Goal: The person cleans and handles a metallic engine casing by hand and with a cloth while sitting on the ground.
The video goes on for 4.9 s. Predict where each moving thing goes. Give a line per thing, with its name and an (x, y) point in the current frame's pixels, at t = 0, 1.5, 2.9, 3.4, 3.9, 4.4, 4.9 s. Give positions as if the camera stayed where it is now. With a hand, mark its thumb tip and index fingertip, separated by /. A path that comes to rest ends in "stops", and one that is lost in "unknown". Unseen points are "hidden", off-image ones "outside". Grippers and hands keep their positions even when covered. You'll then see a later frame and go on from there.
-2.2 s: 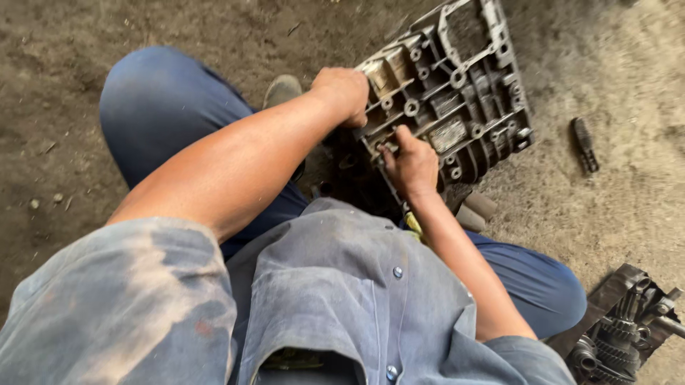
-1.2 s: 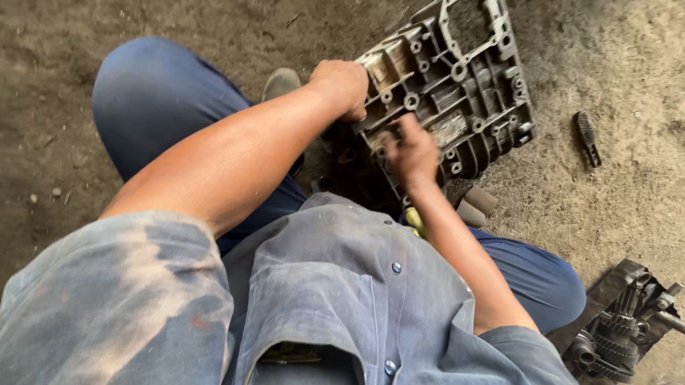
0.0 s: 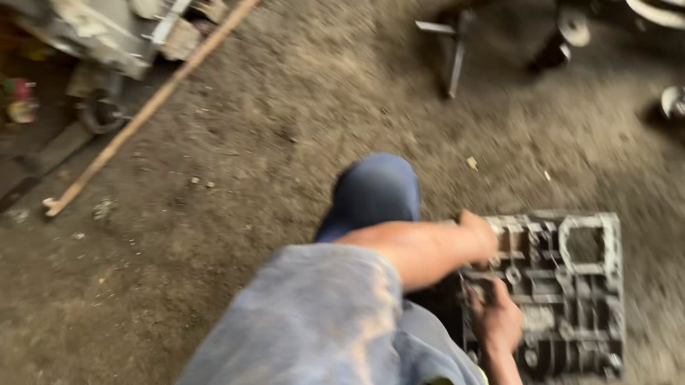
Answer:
small metal flange ring: (484, 289) (486, 288) (465, 301) (460, 296) (469, 299) (471, 295) (473, 295)
left hand: (477, 267)/(480, 249) (443, 253)/(445, 238) (446, 256)/(445, 241) stops
right hand: (471, 289)/(489, 281) (476, 278)/(489, 277) (451, 313)/(470, 284) (446, 297)/(464, 286) (458, 293)/(471, 286) (460, 290)/(472, 287) (462, 295)/(478, 284)

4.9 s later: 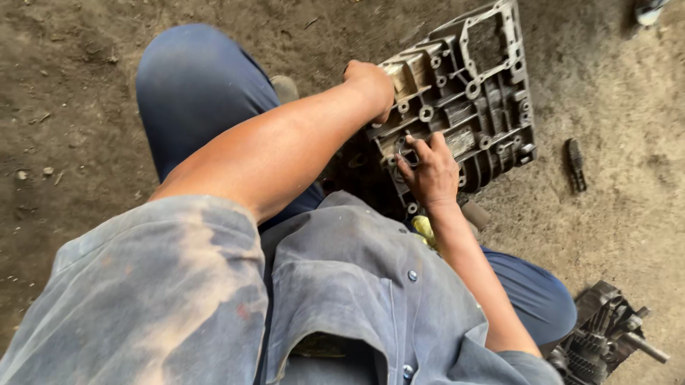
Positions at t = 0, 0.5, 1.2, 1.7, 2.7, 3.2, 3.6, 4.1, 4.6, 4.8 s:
small metal flange ring: (408, 153) (406, 152) (421, 148) (423, 148) (454, 144) (445, 131) (444, 129) (446, 122) (420, 148) (431, 140)
left hand: (373, 120)/(370, 100) (371, 116)/(369, 98) (370, 113)/(367, 95) (370, 105)/(366, 87) (368, 104)/(367, 88) (368, 109)/(362, 88) (365, 110)/(364, 88) (364, 109)/(367, 93) (369, 113)/(368, 89) (368, 119)/(365, 92)
right hand: (397, 158)/(410, 139) (397, 153)/(397, 134) (409, 149)/(414, 134) (411, 149)/(417, 137) (447, 140)/(456, 129) (433, 136)/(445, 128) (434, 140)/(446, 127) (429, 132)/(446, 117) (416, 153)/(417, 142) (429, 137)/(422, 136)

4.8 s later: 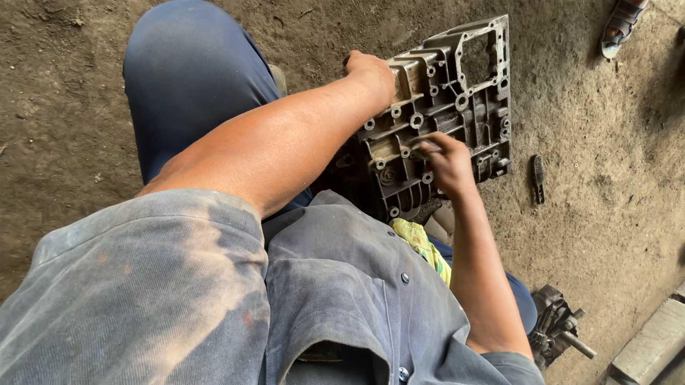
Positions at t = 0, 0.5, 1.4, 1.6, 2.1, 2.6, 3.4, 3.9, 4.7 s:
small metal flange ring: (425, 148) (448, 144) (448, 125) (451, 126) (462, 119) (465, 122) (462, 121) (463, 124) (465, 133)
right hand: (424, 144)/(416, 142) (449, 149)/(448, 141) (457, 121)/(451, 122) (462, 123)/(459, 124) (471, 114)/(470, 125) (471, 117)/(471, 121) (465, 114)/(464, 114) (472, 119)/(472, 118) (479, 125)/(478, 132)

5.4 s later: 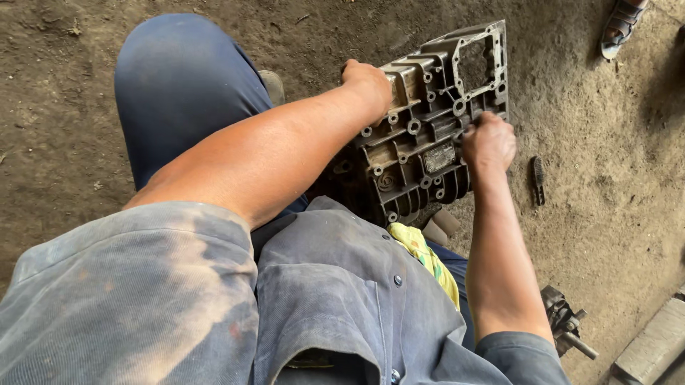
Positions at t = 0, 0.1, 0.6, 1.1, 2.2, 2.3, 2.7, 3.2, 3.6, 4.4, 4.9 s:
small metal flange ring: (471, 128) (459, 135) (457, 134) (455, 133) (437, 151) (452, 159) (446, 159) (440, 158) (439, 150) (431, 165) (432, 146)
left hand: (370, 125)/(368, 98) (371, 126)/(368, 100) (368, 124)/(367, 102) (368, 122)/(367, 100) (387, 123)/(379, 100) (393, 118)/(384, 92) (374, 106)/(377, 91) (369, 121)/(368, 99) (372, 124)/(372, 103) (369, 125)/(371, 106) (371, 123)/(370, 97)
right hand: (475, 125)/(476, 125) (458, 130)/(461, 133) (449, 128)/(454, 127) (443, 132)/(450, 122) (430, 153)/(440, 145) (443, 156)/(456, 149) (440, 157)/(443, 148) (426, 158)/(445, 145) (424, 155)/(444, 138) (421, 165)/(440, 159) (421, 141)/(437, 145)

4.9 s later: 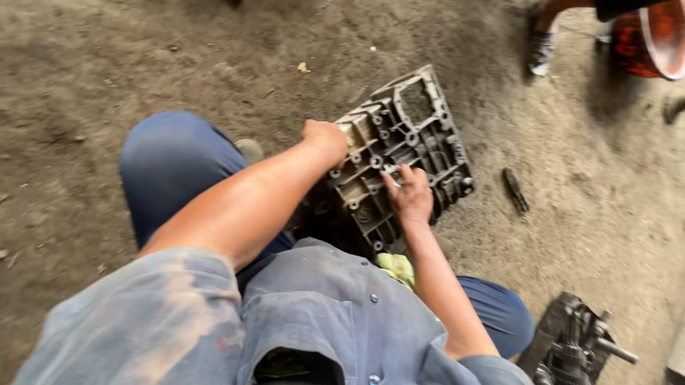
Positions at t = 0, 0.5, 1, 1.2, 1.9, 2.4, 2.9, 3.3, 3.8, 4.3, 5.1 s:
right hand: (382, 173)/(398, 172) (387, 181)/(402, 178) (382, 177)/(398, 173) (384, 177)/(400, 175) (386, 189)/(399, 177) (385, 185)/(397, 175) (388, 187)/(397, 175) (385, 184)/(394, 171) (390, 188)/(399, 174) (381, 177)/(389, 164) (386, 184)/(398, 176)

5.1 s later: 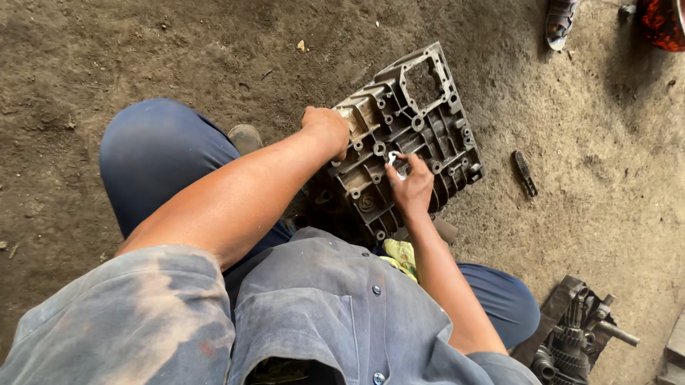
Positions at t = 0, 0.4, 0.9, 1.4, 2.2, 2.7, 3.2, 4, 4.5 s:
right hand: (388, 168)/(400, 160) (390, 166)/(400, 156) (389, 169)/(403, 158) (385, 151)/(404, 153) (386, 159)/(407, 160) (388, 158)/(408, 162) (390, 162)/(401, 162) (387, 149)/(395, 139) (393, 154)/(396, 158)

